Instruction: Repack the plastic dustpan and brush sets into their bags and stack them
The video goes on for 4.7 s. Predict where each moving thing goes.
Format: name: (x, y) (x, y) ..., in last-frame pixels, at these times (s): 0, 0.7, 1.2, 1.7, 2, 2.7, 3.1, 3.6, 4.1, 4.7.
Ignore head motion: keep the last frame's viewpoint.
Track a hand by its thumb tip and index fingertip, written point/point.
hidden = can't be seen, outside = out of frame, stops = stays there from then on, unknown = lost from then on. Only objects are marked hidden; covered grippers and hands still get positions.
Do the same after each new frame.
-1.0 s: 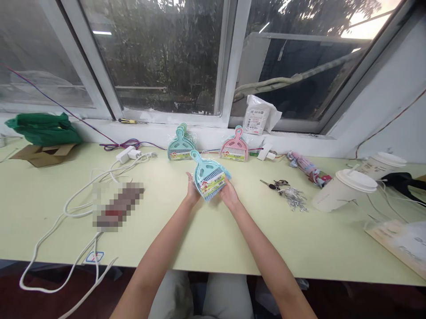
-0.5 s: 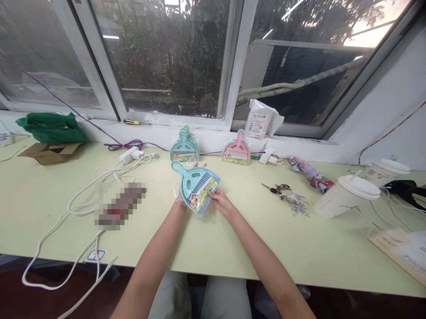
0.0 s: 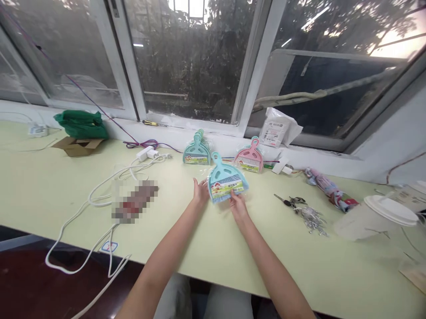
blue dustpan and brush set: (226, 181) (221, 181) (222, 186) (228, 188) (237, 184) (229, 180) (198, 164) (194, 153) stops
left hand: (199, 174)/(214, 176) (214, 185)/(212, 181) (217, 188)/(216, 187) (224, 198)/(220, 186) (233, 204)/(230, 185) (213, 183)/(211, 170) (187, 171)/(186, 167) (186, 159)/(181, 154) (188, 159)/(180, 153) (193, 167)/(194, 166)
right hand: (230, 190)/(232, 187) (242, 190)/(240, 192) (240, 193)/(238, 194) (241, 194)/(245, 185) (248, 193)/(253, 187) (236, 190)/(243, 185) (209, 172)/(211, 166) (201, 162)/(210, 151) (257, 163)/(268, 162) (260, 168)/(263, 169)

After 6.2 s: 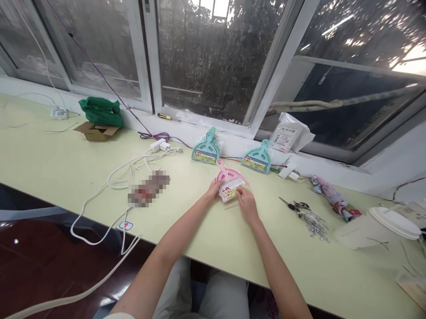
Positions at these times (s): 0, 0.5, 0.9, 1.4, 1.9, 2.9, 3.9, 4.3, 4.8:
pink dustpan: (230, 182) (234, 180) (238, 184) (261, 182) (248, 184) (227, 181) (250, 198) (250, 198) (241, 194)
pink hand brush: (231, 183) (235, 182) (240, 185) (262, 184) (249, 185) (228, 184) (246, 200) (244, 199) (240, 196)
colorful paper label: (233, 191) (239, 188) (245, 191) (267, 190) (254, 190) (294, 200) stops
clear plastic bag: (231, 188) (235, 183) (231, 183) (178, 162) (171, 167) stops
left hand: (227, 180)/(227, 176) (231, 181)/(230, 173) (228, 180)/(230, 178) (179, 162)/(175, 160) (182, 170)/(164, 164) (225, 175)/(224, 175) (243, 190)/(244, 184) (246, 194)/(247, 186) (235, 189)/(239, 180)
right hand: (238, 192)/(238, 192) (244, 191)/(245, 190) (247, 192)/(250, 189) (266, 192)/(269, 189) (255, 192)/(259, 189) (265, 187)/(257, 189) (253, 187)/(250, 189) (257, 188)/(252, 190) (246, 187)/(246, 188)

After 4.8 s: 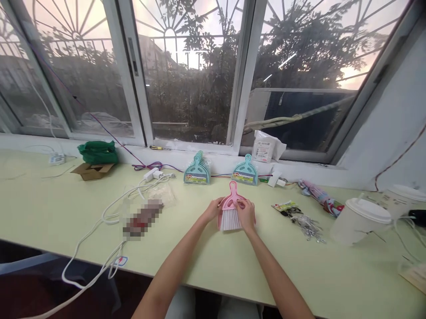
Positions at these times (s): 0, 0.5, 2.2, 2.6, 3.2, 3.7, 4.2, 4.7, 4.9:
pink dustpan: (233, 209) (216, 190) (205, 202) (207, 200) (208, 203) (209, 204) (213, 207) (224, 211) (224, 212)
pink hand brush: (231, 211) (217, 204) (225, 203) (241, 202) (242, 202) (242, 212) (237, 207) (228, 211) (228, 213)
left hand: (225, 204)/(228, 195) (206, 196)/(206, 185) (195, 197)/(196, 196) (196, 196)/(195, 195) (197, 197)/(196, 199) (197, 197)/(196, 200) (202, 201)/(201, 205) (211, 205)/(215, 201) (211, 206)/(214, 206)
right hand: (234, 201)/(235, 202) (224, 194)/(225, 196) (229, 216)/(226, 212) (242, 198)/(249, 197) (243, 195)/(243, 193) (239, 202)/(241, 195) (234, 198)/(234, 192) (220, 203)/(218, 199) (219, 204)/(216, 198)

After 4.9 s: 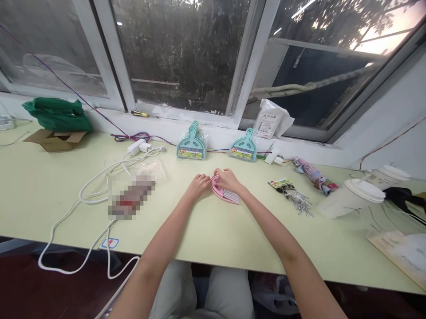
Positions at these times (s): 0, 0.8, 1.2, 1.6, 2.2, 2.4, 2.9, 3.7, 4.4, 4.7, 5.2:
pink dustpan: (223, 190) (222, 185) (219, 174) (211, 170) (209, 169) (211, 169) (214, 172) (216, 172) (224, 177) (229, 180) (237, 190)
pink hand brush: (227, 191) (225, 180) (219, 176) (212, 173) (211, 170) (213, 170) (215, 173) (217, 174) (225, 179) (230, 182) (239, 191)
colorful paper label: (280, 184) (280, 184) (280, 184) (287, 184) (211, 171) (214, 174) (218, 179) (219, 178) (228, 182) (234, 184) (245, 192)
clear plastic bag: (151, 171) (151, 171) (151, 171) (151, 171) (151, 171) (151, 171) (151, 171) (169, 174) (199, 174) (202, 179) (208, 176)
left hand: (209, 184)/(213, 184) (208, 184)/(212, 184) (213, 173)/(210, 165) (206, 168)/(205, 167) (209, 174)/(203, 172) (210, 176)/(204, 171) (212, 177)/(208, 168) (187, 181)/(190, 174) (208, 183)/(212, 180) (213, 184)/(211, 179) (204, 182)/(205, 181)
right hand: (219, 182)/(215, 176) (217, 180)/(214, 175) (220, 168)/(223, 162) (273, 182)/(272, 178) (208, 184)/(206, 178) (214, 183)/(211, 176) (220, 180)/(223, 176) (222, 180)/(225, 176) (232, 183)/(235, 179) (238, 185)/(240, 181) (248, 192)/(246, 187)

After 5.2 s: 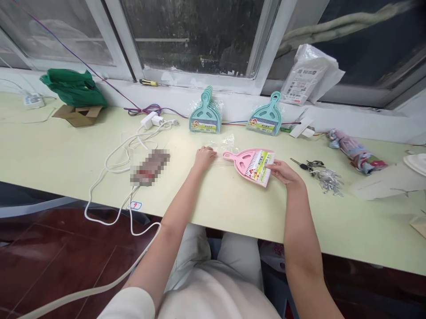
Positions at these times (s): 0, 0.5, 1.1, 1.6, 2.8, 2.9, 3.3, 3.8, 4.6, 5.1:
pink dustpan: (252, 165) (245, 165) (237, 157) (237, 149) (235, 142) (231, 143) (229, 148) (229, 148) (231, 151) (234, 152)
pink hand brush: (253, 166) (246, 166) (239, 158) (239, 151) (237, 144) (232, 145) (229, 150) (229, 150) (231, 153) (234, 154)
colorful paper label: (260, 167) (254, 167) (244, 160) (243, 154) (240, 149) (235, 149) (231, 153) (230, 153) (232, 158) (234, 161)
clear plastic bag: (220, 149) (223, 151) (226, 148) (230, 138) (236, 150) (232, 150) (229, 152) (229, 152) (231, 155) (234, 156)
left hand: (216, 156)/(217, 155) (216, 151)/(214, 147) (215, 149)/(217, 150) (223, 144)/(219, 137) (226, 151)/(227, 146) (222, 151)/(224, 146) (221, 153)/(224, 149) (218, 152)/(222, 151) (223, 155)/(227, 154) (225, 154)/(229, 153)
right hand: (264, 166)/(262, 162) (257, 166)/(255, 162) (245, 161)/(247, 158) (244, 157)/(245, 155) (244, 157)/(242, 158) (243, 162)/(241, 159) (242, 164)/(238, 165) (245, 163)/(242, 163) (251, 158)/(250, 159) (248, 159)/(251, 152)

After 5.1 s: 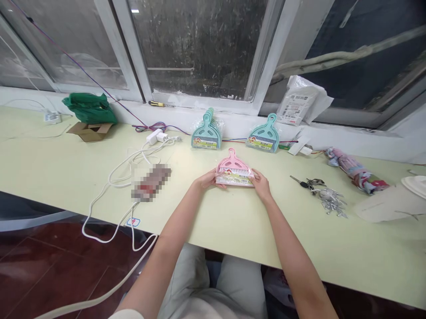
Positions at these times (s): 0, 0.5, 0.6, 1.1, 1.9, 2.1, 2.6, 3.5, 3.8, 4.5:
pink dustpan: (234, 169) (237, 162) (233, 159) (205, 141) (204, 135) (203, 135) (202, 134) (204, 137) stops
pink hand brush: (234, 171) (237, 165) (233, 162) (205, 143) (204, 137) (203, 136) (202, 136) (204, 140) stops
colorful paper label: (234, 178) (236, 172) (232, 169) (204, 149) (204, 143) (204, 142) (204, 142) (203, 148) stops
clear plastic bag: (234, 173) (237, 166) (233, 163) (205, 143) (204, 137) (204, 136) (203, 136) (205, 139) stops
blue dustpan and brush set: (264, 136) (264, 136) (264, 136) (264, 136) (262, 132) (261, 137) (263, 136) (228, 164) (238, 164) (234, 172)
left hand: (226, 171)/(230, 170) (225, 172)/(224, 165) (220, 170)/(219, 165) (194, 151)/(192, 144) (195, 139)/(183, 132) (193, 138)/(183, 131) (194, 140)/(185, 133) (220, 160)/(219, 161) (230, 166)/(229, 163) (212, 153)/(214, 157)
right hand: (249, 176)/(251, 169) (250, 174)/(257, 166) (243, 174)/(253, 162) (216, 152)/(219, 139) (261, 138)/(270, 136) (272, 142)/(279, 140) (281, 140)/(280, 141) (242, 174)/(239, 178) (247, 175)/(250, 173) (247, 176)/(249, 170)

